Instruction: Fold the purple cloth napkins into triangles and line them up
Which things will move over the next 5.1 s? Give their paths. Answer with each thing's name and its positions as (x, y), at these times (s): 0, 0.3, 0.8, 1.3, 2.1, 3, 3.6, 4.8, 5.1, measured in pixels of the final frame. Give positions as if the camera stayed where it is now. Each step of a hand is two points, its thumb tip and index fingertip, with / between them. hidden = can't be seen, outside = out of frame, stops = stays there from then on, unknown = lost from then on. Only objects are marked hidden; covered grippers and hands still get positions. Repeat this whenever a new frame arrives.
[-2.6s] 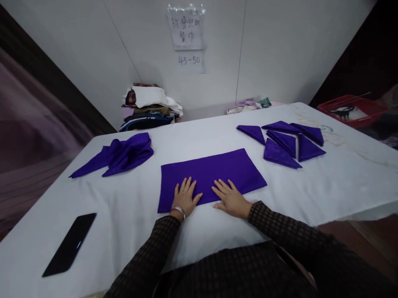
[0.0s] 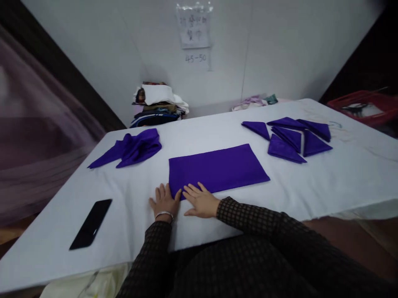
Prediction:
left hand: (179, 190)/(167, 185) (179, 189)/(167, 184) (180, 188)/(169, 180) (252, 172)/(244, 162) (170, 190)/(161, 186) (170, 190)/(163, 183) (170, 184)/(163, 180) (172, 163)/(175, 163) (173, 162)/(174, 162)
right hand: (185, 213)/(183, 192) (211, 204)/(207, 187) (261, 190)/(260, 174) (261, 190)/(260, 174) (262, 192)/(260, 175) (205, 201)/(202, 186) (273, 186)/(274, 170) (237, 191)/(233, 179) (237, 192)/(234, 180)

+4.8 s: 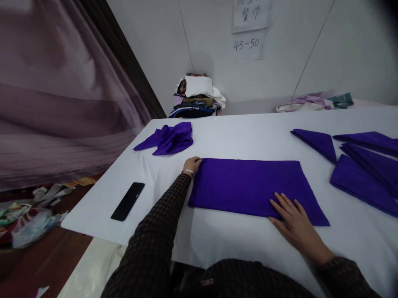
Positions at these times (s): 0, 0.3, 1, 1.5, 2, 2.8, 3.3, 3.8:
right hand: (271, 219)/(268, 200) (271, 219)/(269, 201) (271, 219)/(268, 201) (271, 219)/(269, 201) (271, 219)/(268, 201) (198, 197)/(202, 178) (232, 212)/(231, 192) (250, 208)/(252, 186)

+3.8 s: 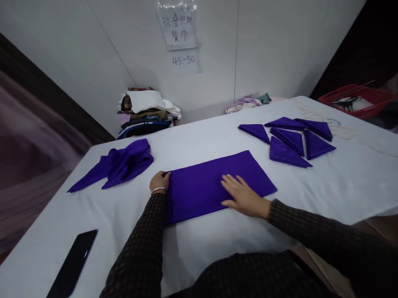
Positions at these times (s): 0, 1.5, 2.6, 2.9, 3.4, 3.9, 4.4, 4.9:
left hand: (171, 172)/(169, 174) (170, 173)/(169, 174) (172, 173)/(171, 174) (171, 173)/(170, 174) (189, 199)/(180, 184) (175, 207)/(167, 195) (181, 181)/(173, 175) (181, 179)/(171, 174)
right hand: (222, 204)/(220, 184) (183, 200)/(183, 183) (175, 191)/(174, 177) (172, 190)/(172, 177) (175, 188)/(173, 177) (173, 190)/(173, 177) (180, 184)/(177, 173) (238, 192)/(234, 177)

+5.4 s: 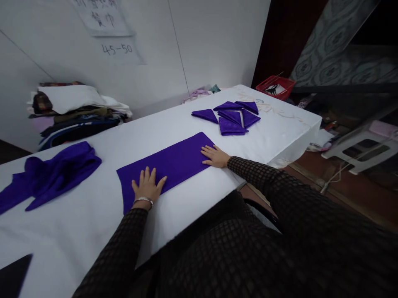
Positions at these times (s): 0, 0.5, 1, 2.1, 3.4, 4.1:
right hand: (202, 163)/(200, 152) (175, 172)/(176, 159) (189, 166)/(190, 155) (196, 161)/(195, 151) (204, 159)/(202, 150) unknown

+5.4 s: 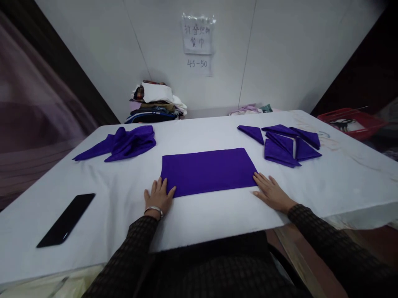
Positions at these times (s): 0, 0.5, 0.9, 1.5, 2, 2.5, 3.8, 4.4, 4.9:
left hand: (172, 187)/(166, 177) (194, 167)/(187, 159) (184, 161)/(176, 156) (183, 161)/(175, 156) unknown
right hand: (254, 192)/(252, 176) (254, 193)/(251, 177) (257, 191)/(253, 176) (185, 171)/(185, 160) (235, 151)/(238, 146) (202, 188)/(202, 174) (242, 178)/(241, 167) (240, 179)/(238, 164) (238, 176)/(238, 165)

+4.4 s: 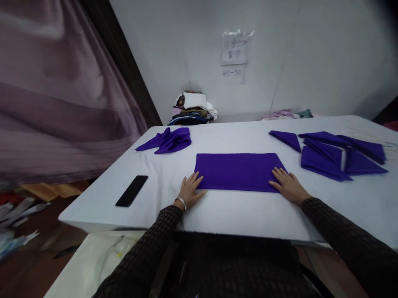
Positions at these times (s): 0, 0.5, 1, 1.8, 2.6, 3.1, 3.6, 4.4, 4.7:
left hand: (205, 190)/(204, 176) (224, 179)/(220, 169) (221, 179)/(218, 168) (202, 187)/(207, 179) (200, 190)/(206, 188) (199, 195)/(206, 193) (184, 187)/(190, 181) (189, 173)/(189, 175) (187, 174)/(188, 175)
right hand: (270, 182)/(268, 168) (268, 179)/(269, 168) (240, 181)/(240, 168) (275, 188)/(274, 174) (220, 198)/(217, 184) (209, 200)/(204, 185) (211, 203)/(203, 199) (207, 216)/(203, 207) (218, 208)/(213, 202)

